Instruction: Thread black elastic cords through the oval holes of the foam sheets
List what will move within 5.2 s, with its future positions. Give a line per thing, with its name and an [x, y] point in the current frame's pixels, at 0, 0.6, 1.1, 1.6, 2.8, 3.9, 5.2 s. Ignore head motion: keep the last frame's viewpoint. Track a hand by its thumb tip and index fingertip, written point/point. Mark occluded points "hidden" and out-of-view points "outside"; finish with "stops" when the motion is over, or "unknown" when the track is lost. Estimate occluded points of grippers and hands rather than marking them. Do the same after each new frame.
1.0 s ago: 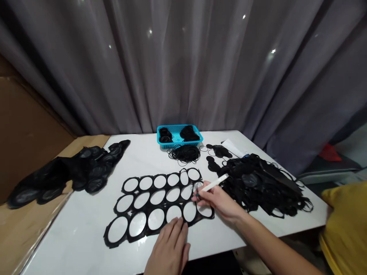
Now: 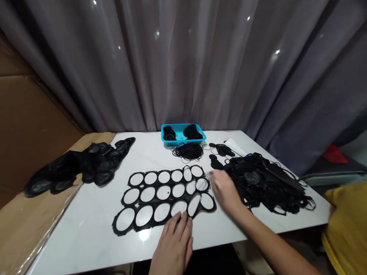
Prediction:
white pen-like tool: [217, 183] [195, 200] [191, 218] [195, 172] [194, 161] [187, 175] [170, 170]
bunch of black elastic loops: [206, 179] [181, 208] [179, 212] [187, 178] [181, 175] [179, 177] [165, 177]
left hand: [189, 236]/[194, 220] [174, 242]/[178, 223] [174, 242]/[178, 224] [170, 234]/[179, 222] [174, 210]/[177, 198] [173, 200]/[177, 186] [163, 203]/[164, 189]
right hand: [211, 185]/[207, 184] [179, 209]/[186, 212] [180, 224]/[181, 231] [188, 174]/[194, 177] [184, 165]/[188, 168] [178, 179]/[179, 183] [162, 178]/[167, 179]

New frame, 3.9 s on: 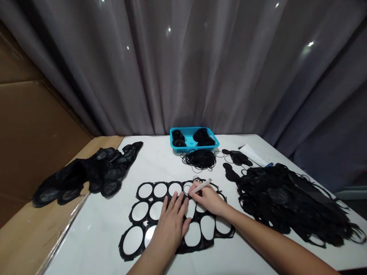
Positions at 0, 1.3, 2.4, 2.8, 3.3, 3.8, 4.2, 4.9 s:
white pen-like tool: [201, 187] [182, 182] [188, 165] [192, 160] [181, 160] [169, 185] [166, 177] [151, 183]
bunch of black elastic loops: [192, 189] [176, 190] [177, 180] [183, 168] [170, 169] [162, 186] [161, 175] [147, 189]
left hand: [185, 215]/[189, 199] [174, 219]/[174, 202] [175, 219]/[175, 202] [186, 218]/[187, 198] [170, 213]/[169, 198] [162, 218]/[160, 202] [159, 218]/[160, 203] [151, 219]/[146, 204]
right hand: [191, 192]/[192, 196] [173, 191]/[179, 192] [180, 176]/[184, 177] [187, 164]/[188, 162] [167, 171]/[172, 169] [160, 196]/[162, 196] [167, 179]/[165, 180] [146, 194]/[149, 194]

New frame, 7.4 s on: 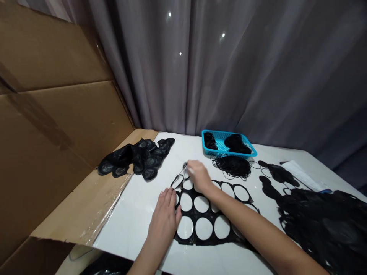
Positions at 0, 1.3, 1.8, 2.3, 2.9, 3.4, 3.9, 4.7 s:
white pen-like tool: [189, 168] [237, 190] [217, 204] [217, 202] [225, 174] [230, 180] [199, 198] [210, 162]
bunch of black elastic loops: [184, 168] [220, 199] [204, 199] [204, 197] [220, 172] [224, 179] [192, 193] [200, 167]
left hand: [178, 204]/[178, 191] [200, 200]/[202, 196] [195, 227]/[203, 213] [193, 227]/[202, 212] [191, 227]/[202, 214] [172, 202]/[173, 187] [185, 228]/[186, 211] [182, 227]/[185, 212]
right hand: [190, 170]/[188, 172] [231, 195]/[232, 193] [205, 209]/[210, 212] [205, 208]/[210, 212] [222, 175]/[220, 179] [227, 175]/[230, 174] [189, 207]/[193, 207] [200, 168]/[202, 170]

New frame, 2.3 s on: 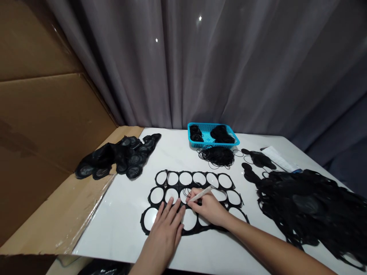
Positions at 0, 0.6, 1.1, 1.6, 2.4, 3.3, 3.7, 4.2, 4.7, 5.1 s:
white pen-like tool: [200, 195] [208, 167] [213, 172] [183, 193] [194, 156] [164, 200] [169, 171] [199, 163] [219, 184] [223, 191]
bunch of black elastic loops: [188, 191] [203, 165] [207, 171] [176, 189] [184, 162] [157, 193] [163, 169] [174, 180] [197, 206] [199, 209]
left hand: [178, 222]/[187, 206] [177, 222]/[187, 208] [157, 200]/[158, 185] [170, 224]/[170, 207] [167, 223]/[170, 208] [164, 227]/[163, 210] [162, 225]/[163, 211] [160, 207]/[163, 195] [189, 197]/[188, 188] [190, 198]/[188, 191]
right hand: [189, 201]/[194, 205] [205, 168]/[204, 172] [209, 168]/[212, 167] [173, 203]/[177, 203] [184, 163]/[186, 165] [158, 207]/[159, 209] [164, 173]/[165, 178] [183, 174]/[191, 174] [203, 197]/[209, 194] [212, 210]/[214, 204]

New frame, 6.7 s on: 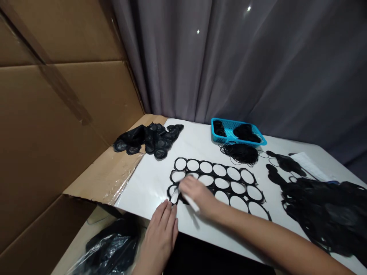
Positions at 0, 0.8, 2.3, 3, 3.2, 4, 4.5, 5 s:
white pen-like tool: [189, 201] [207, 192] [223, 189] [219, 208] [246, 158] [240, 200] [277, 194] [285, 198]
bunch of black elastic loops: [185, 182] [194, 188] [211, 186] [207, 181] [238, 151] [224, 189] [243, 190] [251, 193]
left hand: [175, 220]/[178, 207] [188, 221]/[192, 205] [201, 217]/[206, 205] [199, 216]/[208, 205] [200, 214]/[207, 205] [215, 219]/[222, 206] [212, 220]/[223, 216] [215, 213]/[219, 211]
right hand: [184, 192]/[184, 193] [196, 202]/[201, 202] [210, 198]/[217, 199] [213, 190]/[211, 193] [235, 157]/[237, 162] [227, 204]/[232, 207] [251, 192]/[257, 198] [259, 191]/[264, 199]

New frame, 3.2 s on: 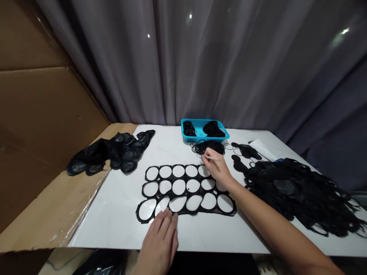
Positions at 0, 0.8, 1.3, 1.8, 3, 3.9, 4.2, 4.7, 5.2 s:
white pen-like tool: [210, 158] [209, 201] [237, 188] [245, 189] [236, 225] [229, 234] [230, 172] stops
bunch of black elastic loops: [203, 153] [195, 194] [210, 191] [219, 191] [207, 195] [204, 207] [205, 190] stops
black sheet with oval holes: [186, 191] [185, 190] [185, 190] [186, 189] [189, 184] stops
left hand: [173, 229]/[180, 215] [190, 228]/[195, 212] [187, 230]/[197, 222] [188, 222]/[192, 218] [195, 174]/[212, 172] [192, 172]/[213, 173] [193, 175]/[213, 177] [195, 173]/[217, 177] [194, 173]/[216, 176]
right hand: [201, 159]/[204, 164] [198, 209]/[203, 211] [216, 192]/[223, 196] [225, 188]/[230, 194] [220, 207]/[212, 209] [213, 216]/[214, 225] [210, 177]/[216, 181] [216, 177]/[220, 180] [216, 178]/[220, 181]

